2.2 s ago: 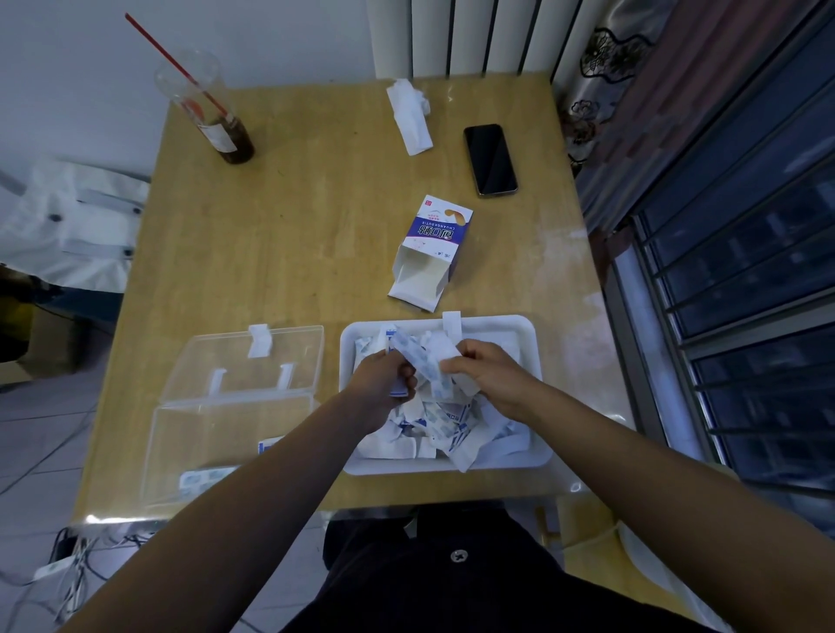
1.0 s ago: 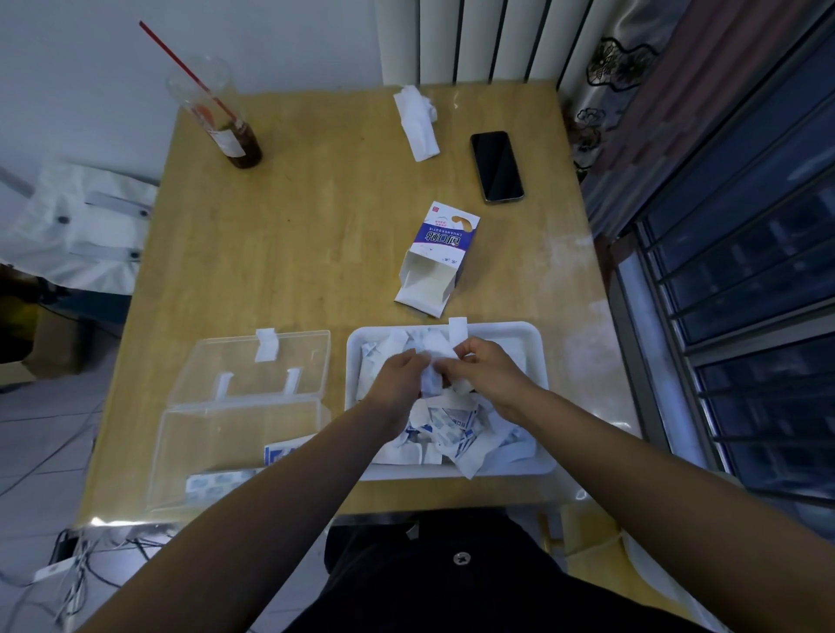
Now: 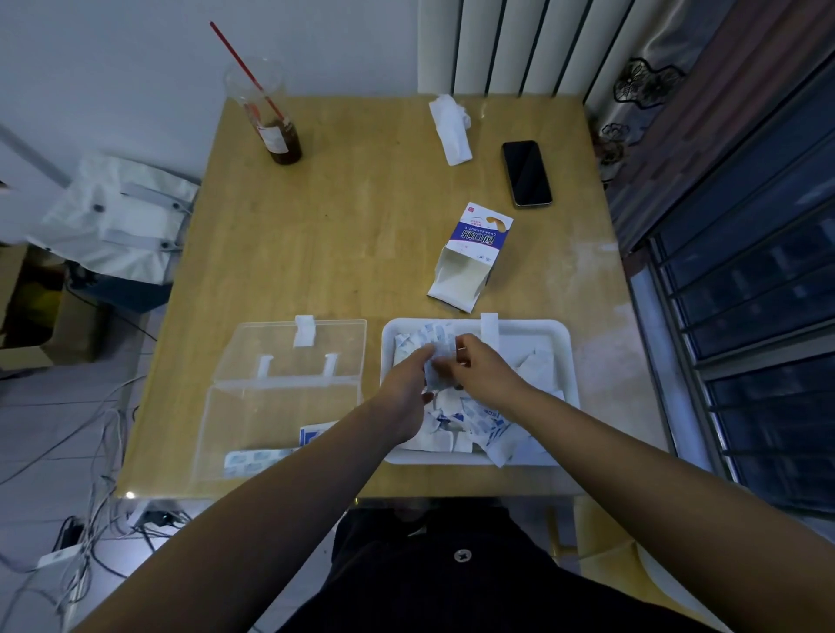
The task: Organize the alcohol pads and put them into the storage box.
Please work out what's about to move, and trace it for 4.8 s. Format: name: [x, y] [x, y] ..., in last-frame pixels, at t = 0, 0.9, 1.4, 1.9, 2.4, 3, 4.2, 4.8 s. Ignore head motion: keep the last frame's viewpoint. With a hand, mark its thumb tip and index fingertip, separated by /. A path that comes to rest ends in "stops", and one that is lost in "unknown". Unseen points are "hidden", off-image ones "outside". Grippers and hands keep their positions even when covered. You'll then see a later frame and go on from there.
stack of white and pale blue pad packets: [440, 360] [428, 372] [358, 375] [282, 394] [259, 429] [263, 438] stops
left hand: [436, 347]/[446, 350] [410, 351]/[407, 372] [340, 358]/[337, 380] [224, 369]/[232, 399] [206, 418]/[196, 405] [222, 421]/[228, 411] [227, 455]/[244, 454] [225, 455]/[243, 448]
right hand: [435, 357]/[443, 352] [421, 376]/[428, 374] [363, 371]/[360, 386] [289, 392]/[289, 392] [267, 419]/[261, 418] [268, 429]/[260, 429] [280, 427]/[272, 422] [259, 429]/[260, 411]

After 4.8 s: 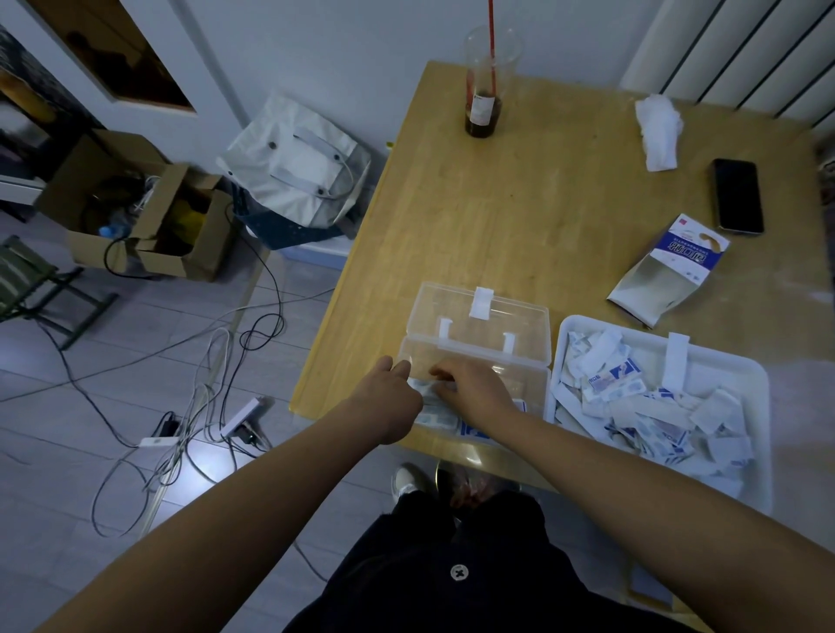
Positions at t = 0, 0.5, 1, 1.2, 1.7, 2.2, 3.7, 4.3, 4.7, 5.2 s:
stack of white and pale blue pad packets: [428, 393] [424, 393] [432, 395] [446, 401] [446, 401] [452, 406] hidden hidden hidden hidden
left hand: [402, 401]/[410, 399] [400, 401]/[407, 400] [413, 397]/[412, 397] [430, 378]/[434, 378] [428, 391]/[431, 378] [445, 400]/[451, 385] [456, 411]/[473, 419] [454, 414]/[472, 422] [445, 400]/[454, 380] [485, 357]/[484, 368]
right hand: [432, 386]/[429, 369] [444, 385]/[431, 383] [441, 377]/[428, 370] [472, 371]/[454, 367] [499, 408]/[485, 407] [487, 406]/[482, 394] [492, 393]/[486, 387] [493, 394]/[483, 384] [492, 396]/[481, 386] [513, 359]/[503, 362]

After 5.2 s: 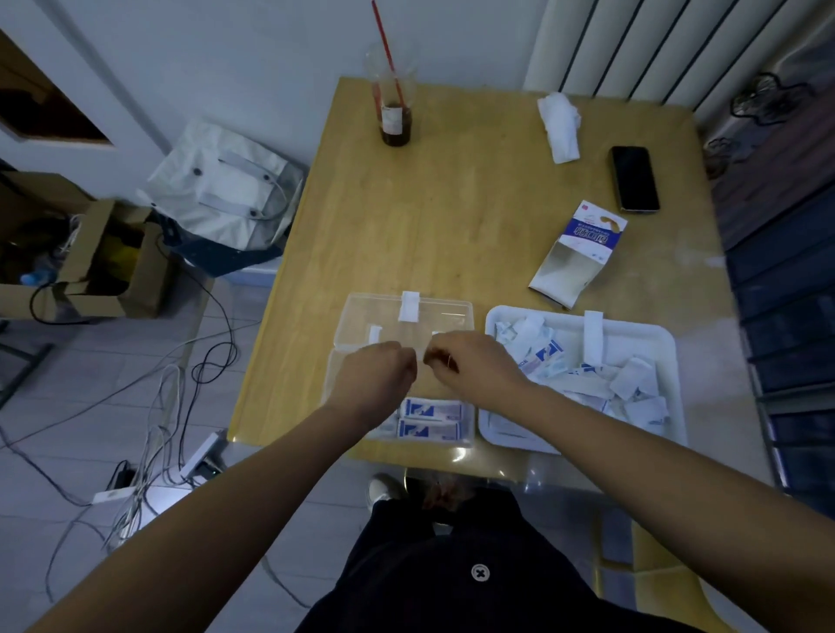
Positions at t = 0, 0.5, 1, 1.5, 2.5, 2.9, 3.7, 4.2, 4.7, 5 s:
bunch of blue-printed white pad packets: hidden hidden hidden hidden [582, 374] [581, 381] [583, 356] [610, 361] [577, 362] [568, 358]
left hand: [407, 358]/[410, 369] [553, 390]/[568, 382] [561, 407]/[577, 388] [543, 399]/[563, 388] [543, 388]/[550, 382] [596, 374]/[581, 376] [577, 391]/[578, 366] [533, 358]/[512, 326] [576, 345]/[593, 349] [555, 344]/[567, 343]
right hand: [434, 356]/[427, 360] [615, 397]/[607, 392] [599, 420]/[598, 380] [573, 441]/[585, 399] [623, 393]/[606, 374] [617, 388]/[599, 374] [590, 369]/[586, 364] [621, 374]/[615, 363] [581, 365]/[565, 361] [573, 361]/[575, 359]

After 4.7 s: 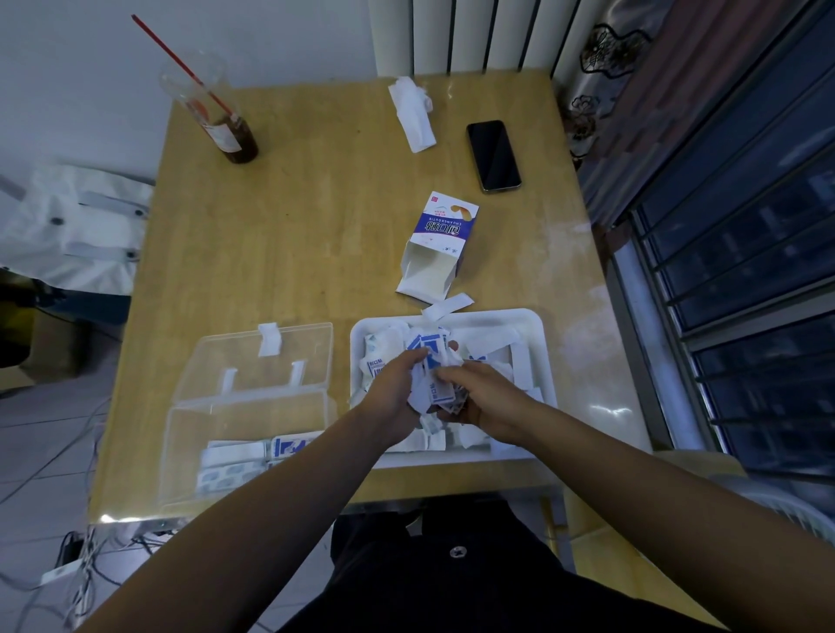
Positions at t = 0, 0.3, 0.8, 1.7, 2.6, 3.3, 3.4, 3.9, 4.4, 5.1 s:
bunch of blue-printed white pad packets: [433, 369] [426, 366] [421, 366] [425, 362] [412, 373] [405, 370] [405, 371] [424, 359] [426, 360] [447, 354]
left hand: [428, 353]/[451, 351] [411, 353]/[429, 348] [410, 358]/[420, 352] [394, 355]/[405, 344] [383, 355]/[394, 339] [398, 362]/[406, 359] [397, 362]/[410, 357] [396, 375]/[402, 369] [413, 376]/[422, 376] [388, 369]/[405, 368]
right hand: [434, 372]/[423, 370] [424, 370]/[434, 365] [432, 365]/[429, 376] [442, 370]/[447, 363] [428, 387]/[436, 397] [403, 370]/[421, 379] [404, 371]/[423, 382] [426, 351]/[424, 360] [427, 350]/[409, 351] [446, 353]/[449, 363]

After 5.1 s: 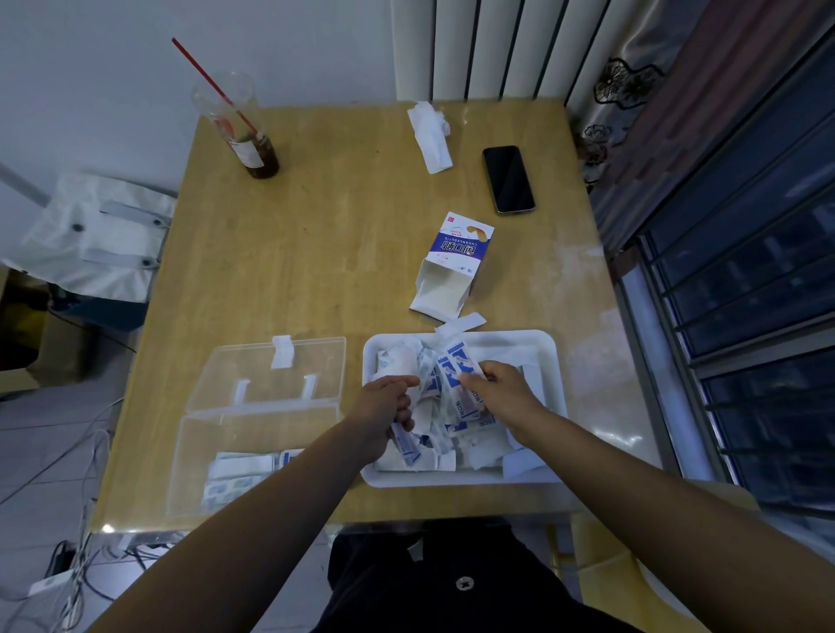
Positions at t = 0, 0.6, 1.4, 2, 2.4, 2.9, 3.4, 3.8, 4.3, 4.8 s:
bunch of blue-printed white pad packets: [459, 373] [453, 372] [443, 381] [454, 379] [473, 380] [435, 391] stops
left hand: [400, 386]/[418, 385] [427, 381]/[408, 394] [431, 378]/[428, 383] [436, 381]/[434, 384] [397, 382]/[393, 385] [413, 364]/[419, 358] [422, 388]/[426, 385] [419, 379]/[424, 377] [413, 377]/[431, 370] [427, 398]/[429, 381]
right hand: [459, 372]/[461, 382] [459, 367]/[451, 373] [445, 383]/[438, 381] [459, 381]/[450, 378] [476, 380]/[465, 378] [438, 401]/[434, 408] [455, 389]/[444, 382] [442, 395]/[432, 388] [444, 392]/[432, 385] [455, 389]/[457, 400]

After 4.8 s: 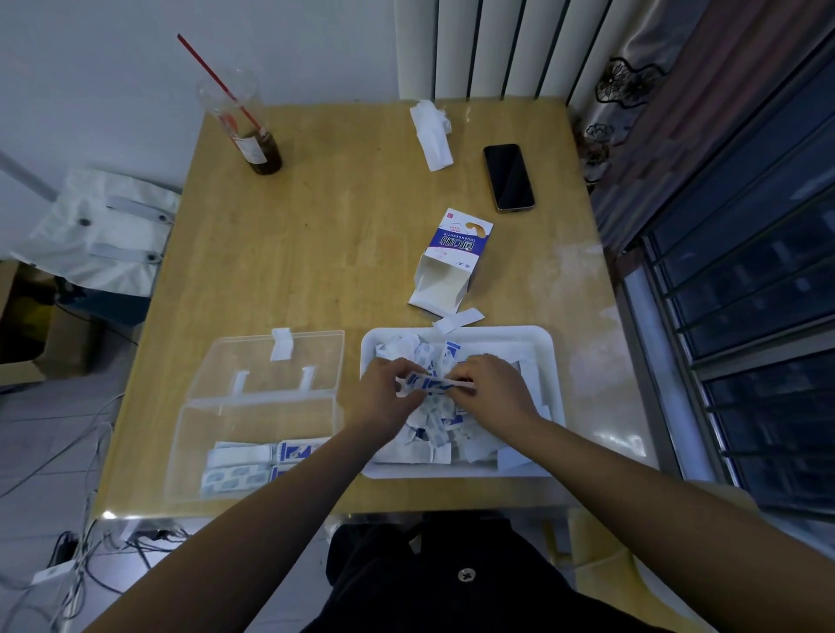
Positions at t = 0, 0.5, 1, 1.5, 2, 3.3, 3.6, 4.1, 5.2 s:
bunch of blue-printed white pad packets: [433, 382] [442, 406] [438, 384] [392, 377] [316, 400] [324, 420] [321, 421] [305, 425] [305, 425]
left hand: [423, 391]/[426, 374] [427, 411]/[426, 393] [421, 394]/[422, 389] [385, 383]/[386, 400] [281, 408]/[282, 427] [286, 420]/[285, 427] [280, 422]/[283, 436] [362, 376]/[370, 386] [396, 389]/[393, 359]
right hand: [451, 382]/[453, 393] [464, 410]/[464, 403] [448, 386]/[446, 385] [388, 363]/[401, 384] [303, 403]/[294, 404] [322, 419]/[337, 384] [322, 415]/[337, 384] [426, 378]/[419, 377] [430, 363]/[453, 370]

